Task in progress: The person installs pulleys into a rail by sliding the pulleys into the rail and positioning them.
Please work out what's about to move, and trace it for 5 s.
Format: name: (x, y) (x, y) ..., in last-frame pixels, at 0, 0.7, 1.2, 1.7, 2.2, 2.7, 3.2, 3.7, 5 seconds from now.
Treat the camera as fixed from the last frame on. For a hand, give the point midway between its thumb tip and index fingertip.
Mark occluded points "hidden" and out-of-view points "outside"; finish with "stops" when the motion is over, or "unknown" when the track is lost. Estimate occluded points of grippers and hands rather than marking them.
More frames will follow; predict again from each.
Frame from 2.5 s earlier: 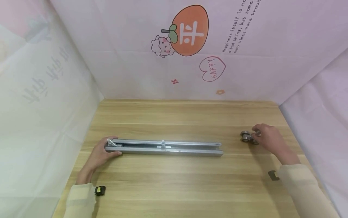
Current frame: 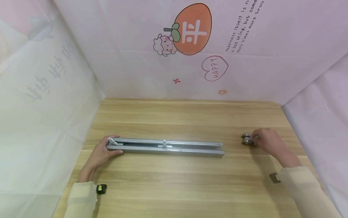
metal four-wheel pulley: (250, 140) (243, 144) (239, 148) (236, 150) (234, 151) (231, 150) (228, 149) (228, 150) (222, 149)
right hand: (256, 140) (250, 143) (247, 147) (243, 150) (241, 151) (237, 150) (234, 150) (234, 151) (226, 149)

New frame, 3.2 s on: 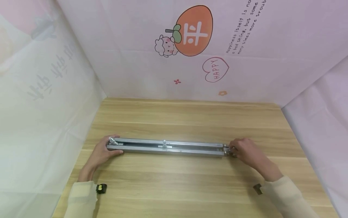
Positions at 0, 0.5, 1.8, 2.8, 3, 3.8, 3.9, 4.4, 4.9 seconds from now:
metal four-wheel pulley: (228, 150) (228, 151) (222, 150) (219, 149) (219, 149) (212, 149) (211, 149) (210, 149) hidden
right hand: (234, 151) (234, 152) (226, 150) (223, 150) (222, 150) (215, 149) stops

